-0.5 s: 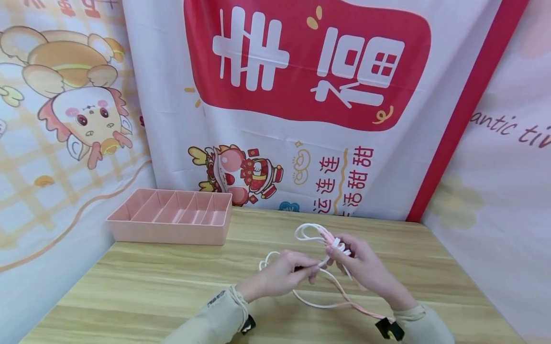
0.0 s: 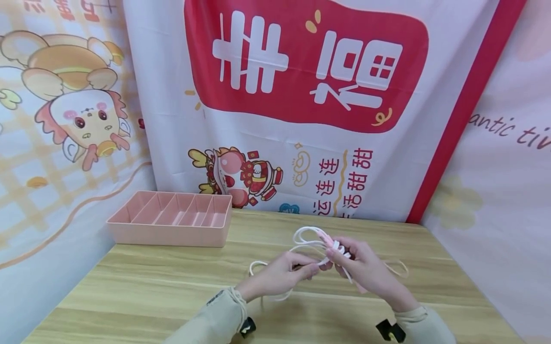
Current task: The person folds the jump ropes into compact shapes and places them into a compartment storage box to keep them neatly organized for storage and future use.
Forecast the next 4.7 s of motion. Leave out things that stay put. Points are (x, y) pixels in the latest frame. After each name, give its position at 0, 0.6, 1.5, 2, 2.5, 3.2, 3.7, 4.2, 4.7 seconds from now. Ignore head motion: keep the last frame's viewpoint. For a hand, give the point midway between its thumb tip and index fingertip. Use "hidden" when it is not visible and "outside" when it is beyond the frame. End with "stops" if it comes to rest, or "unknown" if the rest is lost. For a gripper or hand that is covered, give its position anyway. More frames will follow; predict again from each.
pink and white jump rope: (336, 251) (336, 252) (336, 257) (331, 262) (332, 261) (326, 268) (323, 271) (321, 278) (339, 243)
left hand: (317, 268) (319, 271) (315, 276) (304, 274) (299, 263) (291, 247) (290, 241) (295, 240) (312, 254)
right hand: (321, 251) (321, 254) (320, 257) (322, 266) (321, 265) (313, 269) (307, 269) (312, 287) (327, 240)

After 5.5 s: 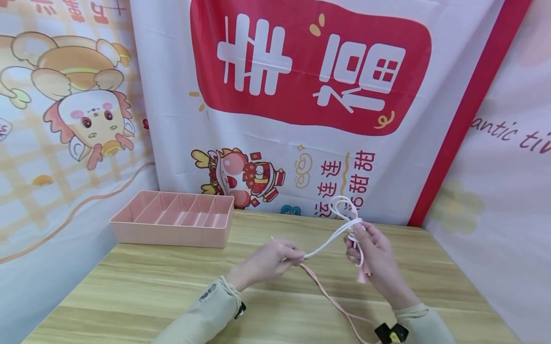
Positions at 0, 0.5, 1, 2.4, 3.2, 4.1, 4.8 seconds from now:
pink and white jump rope: (353, 232) (345, 239) (329, 274) (323, 270) (327, 254) (323, 253) (339, 245)
left hand: (301, 261) (298, 272) (292, 270) (306, 266) (307, 258) (315, 270) (306, 266)
right hand: (347, 225) (338, 236) (319, 274) (306, 276) (316, 256) (315, 257) (324, 248)

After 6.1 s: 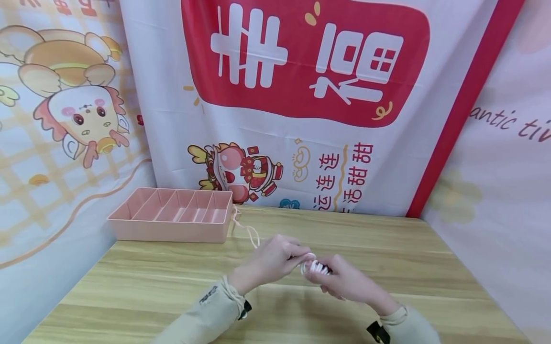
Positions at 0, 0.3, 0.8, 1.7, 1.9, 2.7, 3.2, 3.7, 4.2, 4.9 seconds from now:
pink and white jump rope: (318, 269) (323, 254) (328, 240) (323, 245) (324, 246) (330, 243) (320, 258) (318, 261) (312, 280) (313, 271)
left hand: (307, 258) (313, 252) (308, 251) (311, 263) (312, 265) (303, 261) (292, 260) (290, 256) (297, 266) (301, 267)
right hand: (303, 276) (307, 260) (316, 248) (314, 249) (314, 248) (317, 242) (308, 258) (307, 265) (299, 287) (301, 273)

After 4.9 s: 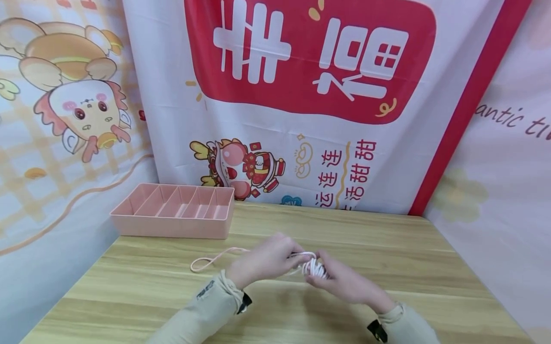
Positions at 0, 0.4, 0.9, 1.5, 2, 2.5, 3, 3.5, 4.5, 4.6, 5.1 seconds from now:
pink and white jump rope: (315, 269) (321, 264) (333, 244) (335, 241) (331, 240) (339, 238) (328, 259) (322, 264) (316, 279) (316, 280) (319, 264)
left hand: (304, 264) (316, 260) (318, 250) (318, 249) (315, 254) (309, 253) (296, 262) (297, 261) (299, 269) (300, 270) (307, 257)
right hand: (303, 270) (306, 262) (315, 243) (318, 244) (319, 243) (325, 237) (317, 265) (313, 268) (307, 286) (306, 287) (300, 263)

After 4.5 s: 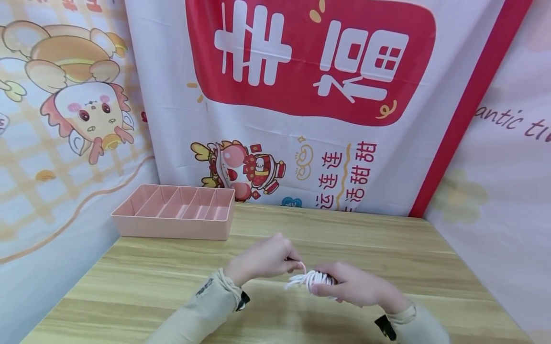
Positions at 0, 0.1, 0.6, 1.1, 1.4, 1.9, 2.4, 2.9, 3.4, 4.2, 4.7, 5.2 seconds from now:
pink and white jump rope: (318, 280) (317, 281) (320, 265) (328, 247) (330, 246) (330, 253) (341, 247) (337, 265) (321, 280) (327, 257) (332, 251) (332, 252)
left hand: (300, 271) (302, 271) (308, 258) (314, 242) (317, 238) (322, 247) (317, 246) (300, 251) (301, 260) (316, 250) (317, 247) (318, 256)
right hand: (309, 287) (308, 288) (301, 265) (312, 246) (318, 239) (317, 244) (332, 239) (324, 258) (306, 285) (310, 246) (320, 239) (317, 245)

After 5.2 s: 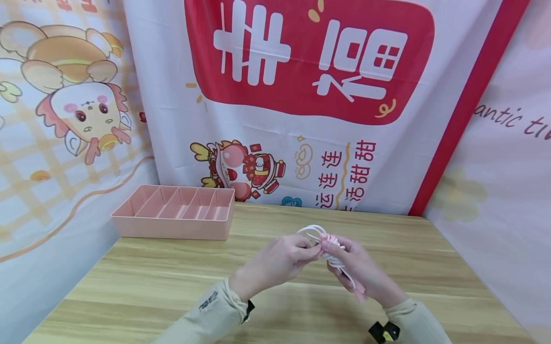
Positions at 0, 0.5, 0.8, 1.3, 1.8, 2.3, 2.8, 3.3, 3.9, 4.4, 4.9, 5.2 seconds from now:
pink and white jump rope: (332, 251) (342, 245) (343, 245) (337, 247) (336, 248) (336, 248) (329, 255) (330, 254) (332, 252) (338, 247) stops
left hand: (318, 255) (309, 240) (307, 227) (311, 228) (305, 224) (300, 229) (299, 251) (300, 245) (305, 226) (301, 222) (304, 219) (302, 223)
right hand: (317, 244) (328, 234) (331, 234) (322, 236) (317, 240) (322, 239) (314, 246) (317, 244) (319, 242) (325, 237) stops

